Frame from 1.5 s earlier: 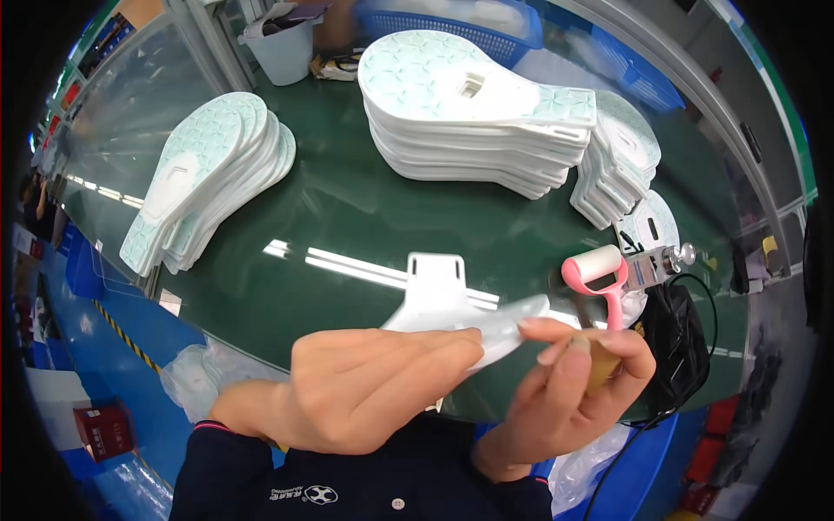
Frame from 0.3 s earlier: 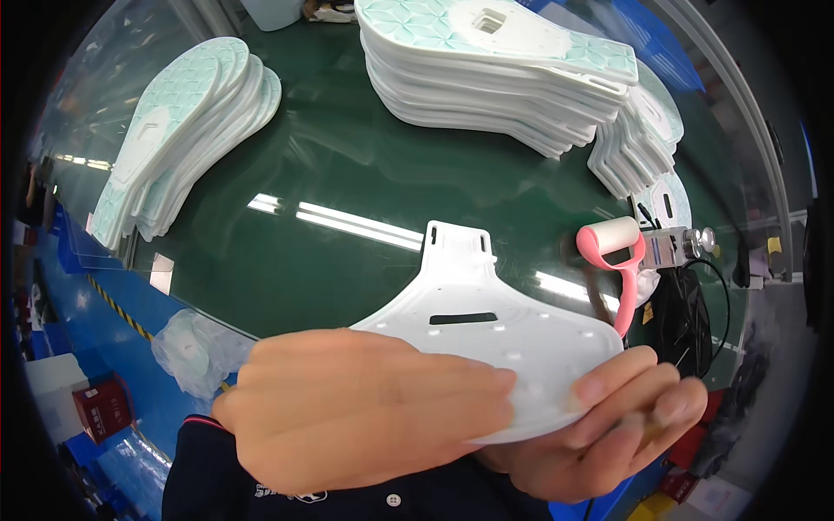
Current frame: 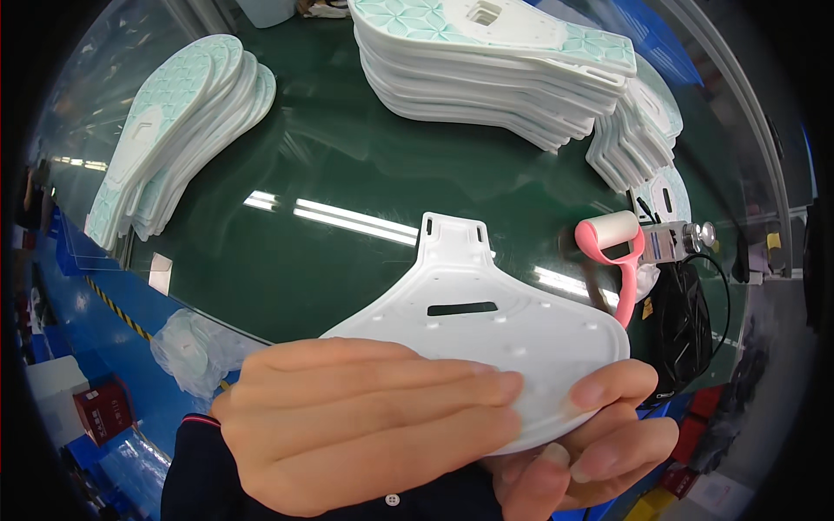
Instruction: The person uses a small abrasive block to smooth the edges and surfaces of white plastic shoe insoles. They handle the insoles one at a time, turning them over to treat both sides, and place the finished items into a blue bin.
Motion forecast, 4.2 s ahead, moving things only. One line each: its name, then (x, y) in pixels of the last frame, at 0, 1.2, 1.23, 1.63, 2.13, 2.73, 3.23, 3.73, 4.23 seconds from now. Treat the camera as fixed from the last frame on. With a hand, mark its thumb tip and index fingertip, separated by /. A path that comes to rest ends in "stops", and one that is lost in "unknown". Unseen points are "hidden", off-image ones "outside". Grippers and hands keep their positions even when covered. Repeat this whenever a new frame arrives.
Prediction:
white insole with mint patterned face: (469, 339) (486, 326) (479, 321) (471, 318) (464, 315) (467, 317) (458, 323) (455, 329) (468, 348)
small tan abrasive block: hidden (556, 483) (556, 477) (551, 461) (564, 445) (541, 453) (558, 441) hidden hidden
left hand: (462, 437)/(486, 407) (488, 406)/(502, 390) (489, 404)/(502, 388) (483, 398)/(503, 385) (486, 392)/(500, 375) (482, 388)/(495, 374) (477, 392)/(489, 378) (480, 403)/(491, 383) (460, 457)/(469, 426)
right hand: (525, 455)/(582, 448) (516, 435)/(582, 436) (511, 433)/(577, 437) (502, 428)/(563, 432) (522, 427)/(567, 424) (512, 403)/(554, 421) (499, 401)/(556, 431) (551, 406)/(624, 411) (572, 480)/(624, 461)

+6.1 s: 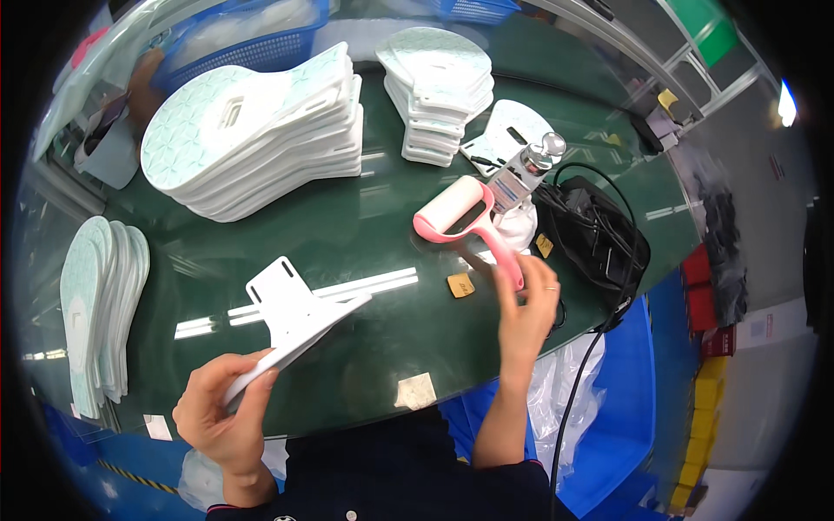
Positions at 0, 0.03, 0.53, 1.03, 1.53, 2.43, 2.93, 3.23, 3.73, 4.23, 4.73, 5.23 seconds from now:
white insole with mint patterned face: (297, 328) (296, 328) (291, 331) (295, 330) (295, 329) (293, 329) (259, 353) (259, 367) (258, 373) (246, 374) (247, 376) (257, 381)
small tan abrasive block: hidden hidden (541, 258) hidden hidden hidden (530, 287) (345, 440) (314, 434) (335, 441) (359, 448) (344, 447)
crumpled white cloth: (516, 231) (516, 231) (543, 217) (523, 215) (505, 221) stops
left hand: (262, 372)/(242, 361) (260, 372)/(240, 361) (252, 371)/(233, 361) (257, 373)/(238, 363) (260, 373)/(243, 362) (267, 376)/(246, 361) (282, 390)/(261, 375) (283, 416)/(265, 398) (294, 424)/(285, 405) (295, 462)/(258, 433) (296, 446)/(282, 470) (293, 428)/(281, 404)
right hand: (510, 275)/(525, 254) (517, 271)/(533, 251) (553, 227)/(553, 220) (546, 233)/(552, 212) (554, 267)/(557, 257) (537, 263)/(545, 250) (538, 287)/(546, 253) (367, 439)/(360, 396) (304, 458)/(314, 442) (317, 428)/(360, 418) (317, 439)/(341, 418) (343, 394)/(383, 374)

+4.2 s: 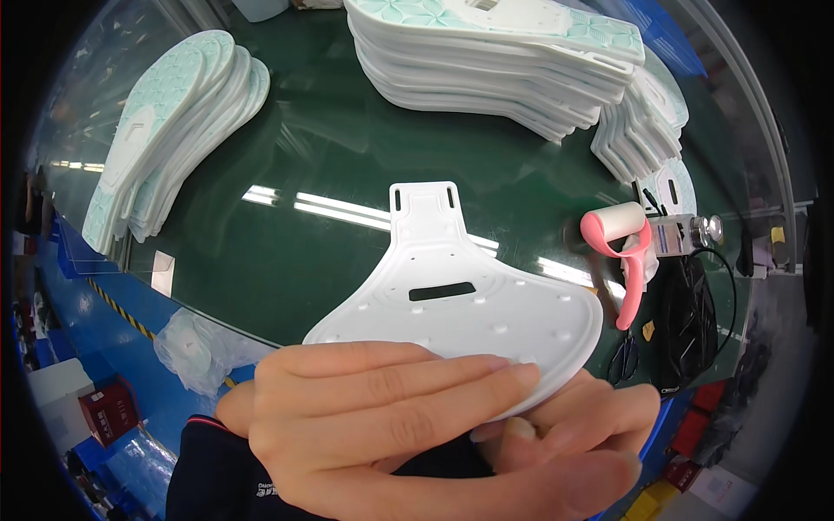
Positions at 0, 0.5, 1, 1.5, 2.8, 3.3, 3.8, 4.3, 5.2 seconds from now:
white insole with mint patterned face: (450, 319) (441, 320) (433, 326) (434, 328) (442, 310) (439, 311) (447, 302) stops
small tan abrasive block: (544, 443) (570, 455) (553, 452) (536, 448) (551, 450) (545, 450) (554, 441) (547, 442) (543, 439)
left hand: (518, 472)/(587, 452) (498, 443)/(579, 497) (441, 399)/(479, 377) (459, 421)/(472, 403) (469, 417)/(491, 388) (462, 429)/(485, 397) (466, 427)/(483, 394) (462, 425)/(480, 395) (455, 415)/(474, 391)
right hand: (525, 422)/(574, 420) (502, 431)/(558, 416) (573, 389)/(619, 382) (518, 456)/(581, 435) (497, 427)/(542, 426) (506, 414)/(545, 423) (513, 413)/(556, 417) (500, 417)/(542, 419) (482, 407)/(527, 417)

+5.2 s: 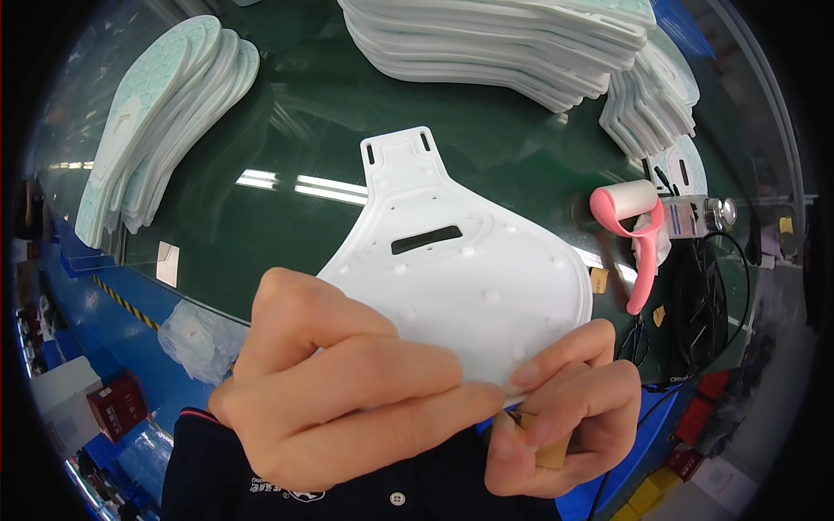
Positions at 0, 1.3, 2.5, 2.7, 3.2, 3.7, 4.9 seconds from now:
white insole with mint patterned face: (439, 280) (442, 306) (445, 346) (465, 358) (494, 492) (467, 509) (412, 287)
small tan abrasive block: (547, 445) (645, 379) hidden hidden hidden hidden hidden
left hand: (450, 413)/(470, 389) (469, 423)/(477, 392) (466, 444)/(434, 456) (428, 420)/(351, 411) unknown
right hand: (480, 407)/(531, 421) (626, 378)/(652, 348) (546, 412)/(594, 346) (554, 404)/(600, 381) (583, 502)/(623, 464) (566, 494)/(617, 468) (585, 287)/(612, 265)

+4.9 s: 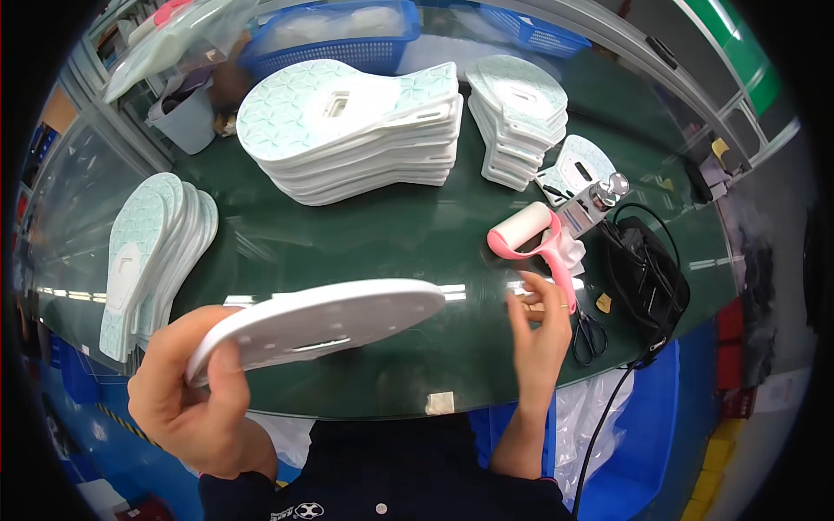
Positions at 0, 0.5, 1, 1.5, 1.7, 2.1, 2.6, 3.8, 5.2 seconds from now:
white insole with mint patterned face: (319, 323) (364, 314) (370, 330) (379, 331) (364, 344) (360, 354) (372, 356) (369, 345) (378, 343)
small tan abrasive block: hidden (542, 304) (549, 310) (521, 388) (473, 441) (466, 457) hidden (476, 431) (462, 427)
left hand: (228, 345)/(226, 312) (287, 345)/(287, 316) (298, 366)/(303, 330) (335, 381)/(357, 348) (340, 402)/(364, 366) (378, 424)/(383, 389) (387, 436)/(378, 408) (390, 419)/(387, 387) (400, 406)/(394, 381)
right hand: (495, 311)/(509, 287) (543, 315)/(558, 304) (546, 314)/(560, 306) (506, 393)/(532, 345) (447, 425)/(504, 379) (452, 441)/(496, 403) (488, 452)/(528, 412) (454, 405)/(495, 396) (430, 412)/(471, 403)

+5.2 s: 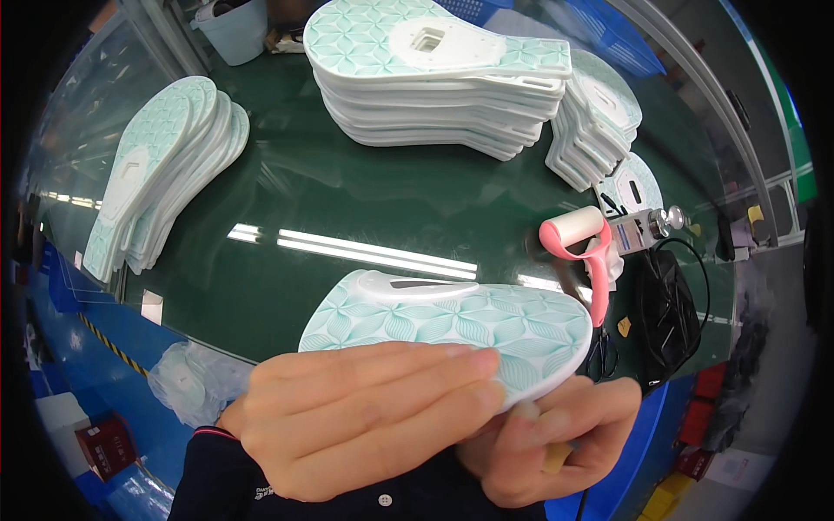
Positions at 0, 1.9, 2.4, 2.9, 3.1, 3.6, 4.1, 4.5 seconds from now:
white insole with mint patterned face: (443, 328) (445, 332) (448, 331) (447, 330) (440, 331) (438, 353) (435, 356) (434, 348)
small tan abrasive block: (556, 457) (548, 463) (563, 456) (563, 447) (586, 439) (569, 459) (550, 478) (535, 492)
left hand: (448, 408)/(461, 382) (433, 392)/(465, 382) (443, 400)/(465, 384) (447, 393)/(471, 384) (429, 400)/(459, 389) (416, 414)/(438, 408) (430, 442)/(441, 427) (444, 425)/(449, 408)
right hand: (495, 425)/(550, 422) (515, 417)/(555, 418) (519, 416)/(562, 415) (515, 412)/(558, 415) (536, 430)/(582, 411) (613, 478)/(616, 448) (517, 474)/(564, 452) (506, 432)/(558, 436)

